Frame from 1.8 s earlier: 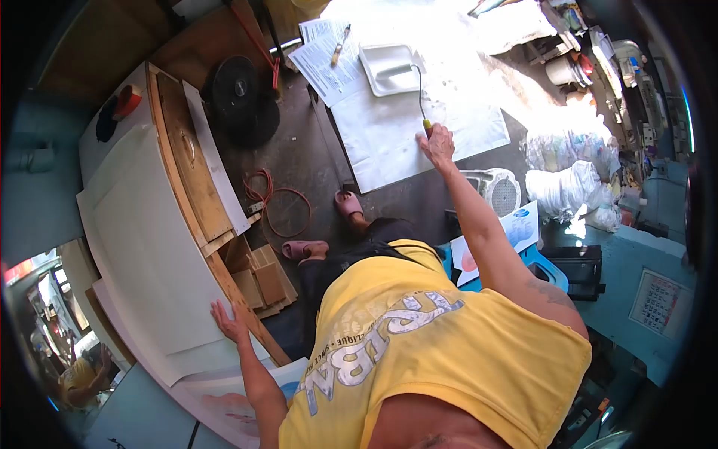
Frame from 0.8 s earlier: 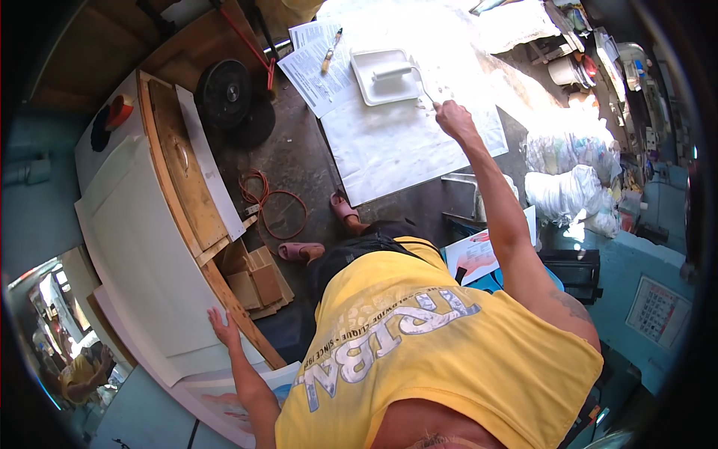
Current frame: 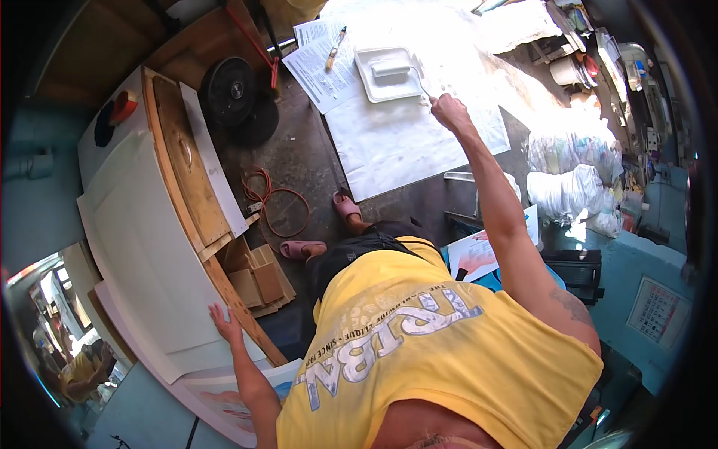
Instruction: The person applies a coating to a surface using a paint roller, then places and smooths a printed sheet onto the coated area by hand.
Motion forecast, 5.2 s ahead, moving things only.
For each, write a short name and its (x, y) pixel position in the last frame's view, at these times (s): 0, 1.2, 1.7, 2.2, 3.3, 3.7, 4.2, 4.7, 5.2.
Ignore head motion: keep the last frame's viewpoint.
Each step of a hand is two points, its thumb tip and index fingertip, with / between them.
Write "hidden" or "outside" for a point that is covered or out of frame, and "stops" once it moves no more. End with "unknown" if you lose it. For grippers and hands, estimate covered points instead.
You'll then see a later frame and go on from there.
small paint roller: (421, 82) (426, 88) (425, 95) (425, 93) (431, 99) (444, 103) (426, 96) (435, 101) (445, 104)
right hand: (432, 99)/(440, 110) (441, 111)/(450, 119) (450, 108)/(455, 129) (455, 111)/(456, 130) (451, 116)/(461, 123) (465, 116)/(479, 131) (444, 115)/(453, 123) (457, 122)/(466, 131) (472, 116)/(487, 133)

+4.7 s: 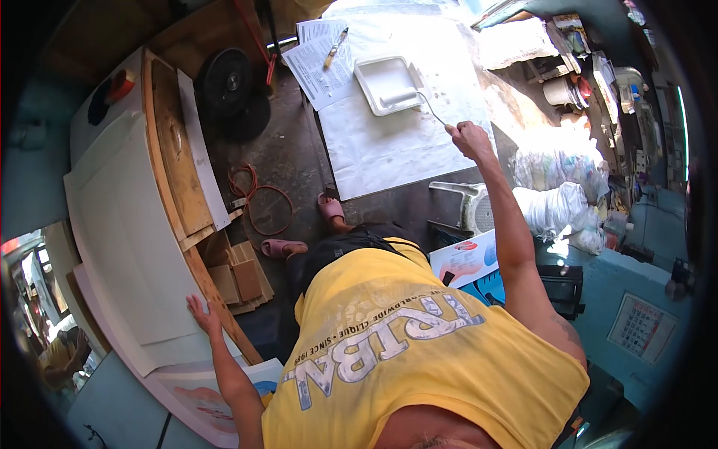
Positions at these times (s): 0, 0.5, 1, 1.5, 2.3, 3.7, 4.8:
small paint roller: (429, 106) (438, 109) (422, 106) (423, 106) (430, 98) (403, 99) (400, 80)
right hand: (449, 128)/(457, 137) (464, 123)/(477, 139) (456, 125)/(454, 142) (431, 138)/(433, 153) (438, 132)/(437, 148) (435, 112)/(440, 128) (437, 84)/(449, 100)

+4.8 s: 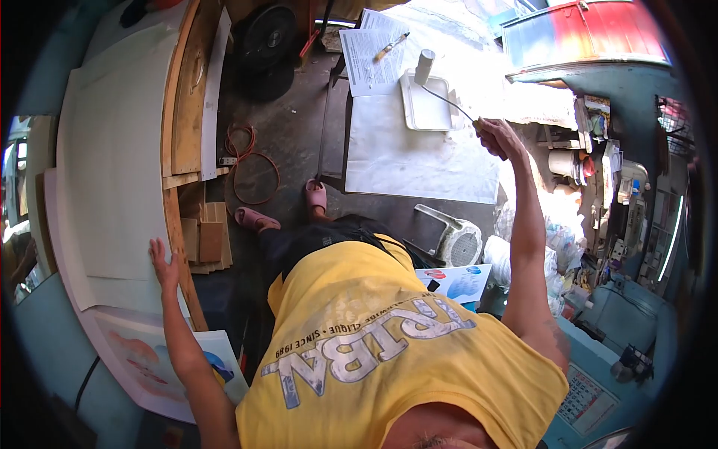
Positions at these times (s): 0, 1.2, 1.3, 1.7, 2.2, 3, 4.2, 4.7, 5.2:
small paint roller: (447, 100) (452, 100) (458, 103) (461, 122) (447, 111) (435, 111) (442, 106) (453, 109) (451, 109)
right hand: (479, 116)/(482, 135) (486, 119)/(486, 137) (491, 127)/(488, 143) (489, 151)/(480, 167) (463, 137)/(467, 151) (462, 138)/(455, 154) (470, 123)/(476, 131) (486, 124)/(489, 141) (478, 114)/(489, 128)

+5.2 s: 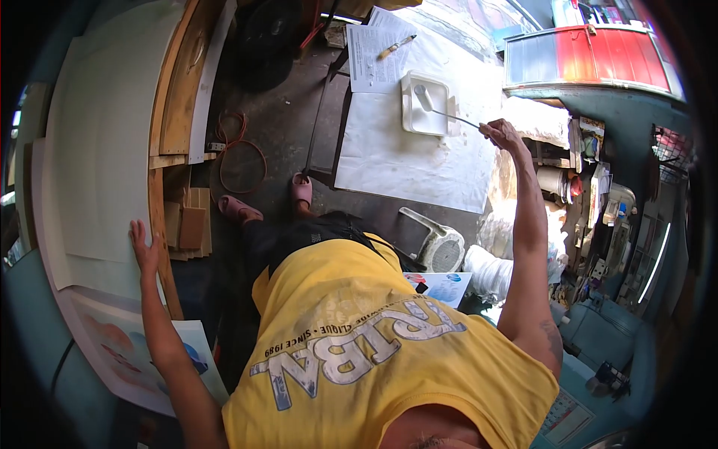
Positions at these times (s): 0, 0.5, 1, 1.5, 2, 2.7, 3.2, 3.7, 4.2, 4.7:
small paint roller: (451, 116) (445, 103) (460, 123) (442, 118) (455, 117) (454, 138) (459, 137) (456, 145) (457, 123) (438, 118)
right hand: (478, 123)/(487, 138) (477, 112)/(488, 126) (489, 143)/(486, 158) (471, 133)/(475, 145) (481, 146)/(474, 161) (463, 164)/(468, 172) (476, 165)/(472, 178) (470, 174)/(463, 184) (463, 153)/(467, 156) (450, 148)/(452, 154)

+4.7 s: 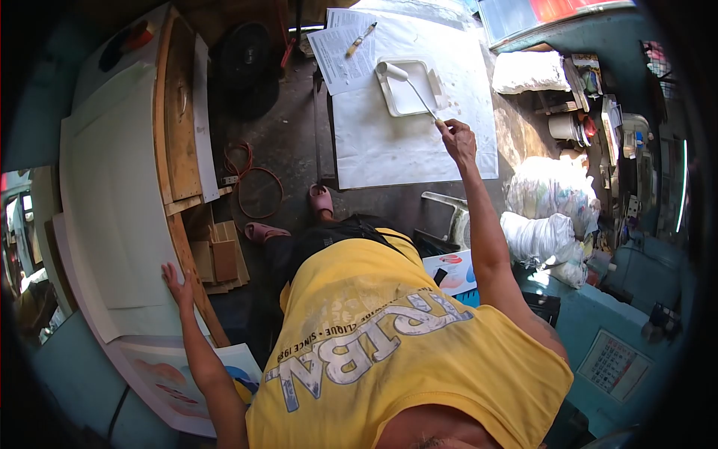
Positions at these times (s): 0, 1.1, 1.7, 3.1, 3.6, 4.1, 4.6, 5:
small paint roller: (418, 95) (413, 102) (424, 104) (123, 245) (127, 237) (157, 227) (121, 232) (154, 221)
right hand: (439, 121)/(444, 126) (420, 130)/(425, 134) (445, 134)/(429, 145) (134, 237)/(147, 232) (134, 232)/(144, 225) (169, 221)/(176, 217) (128, 222)/(137, 217) (166, 215)/(173, 210)

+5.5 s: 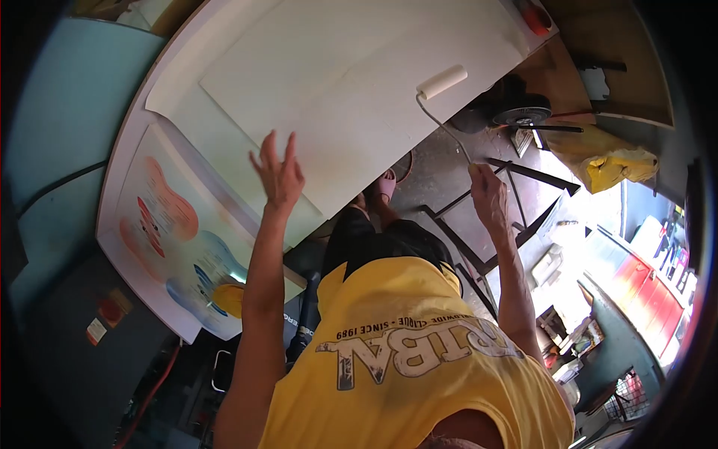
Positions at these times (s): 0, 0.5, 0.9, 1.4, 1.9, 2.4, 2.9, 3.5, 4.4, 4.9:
small paint roller: (439, 122) (435, 148) (438, 155) (420, 149) (408, 118) (394, 103) (409, 119) (411, 100) (413, 172) (400, 71)
left hand: (296, 161)/(295, 134) (370, 116)/(375, 84) (370, 120)/(371, 98) (353, 158)/(354, 138) (346, 169)/(348, 150) (344, 169)/(349, 143) (342, 173)/(340, 156) (302, 163)/(284, 142) (293, 143)/(283, 121) (293, 142)/(285, 120)
right hand: (474, 169)/(475, 171) (466, 193)/(465, 194) (466, 201)/(465, 202) (454, 192)/(456, 192) (448, 155)/(451, 157) (434, 133)/(438, 135) (445, 153)/(448, 154) (448, 131)/(451, 135) (445, 206)/(448, 209) (436, 95)/(441, 104)

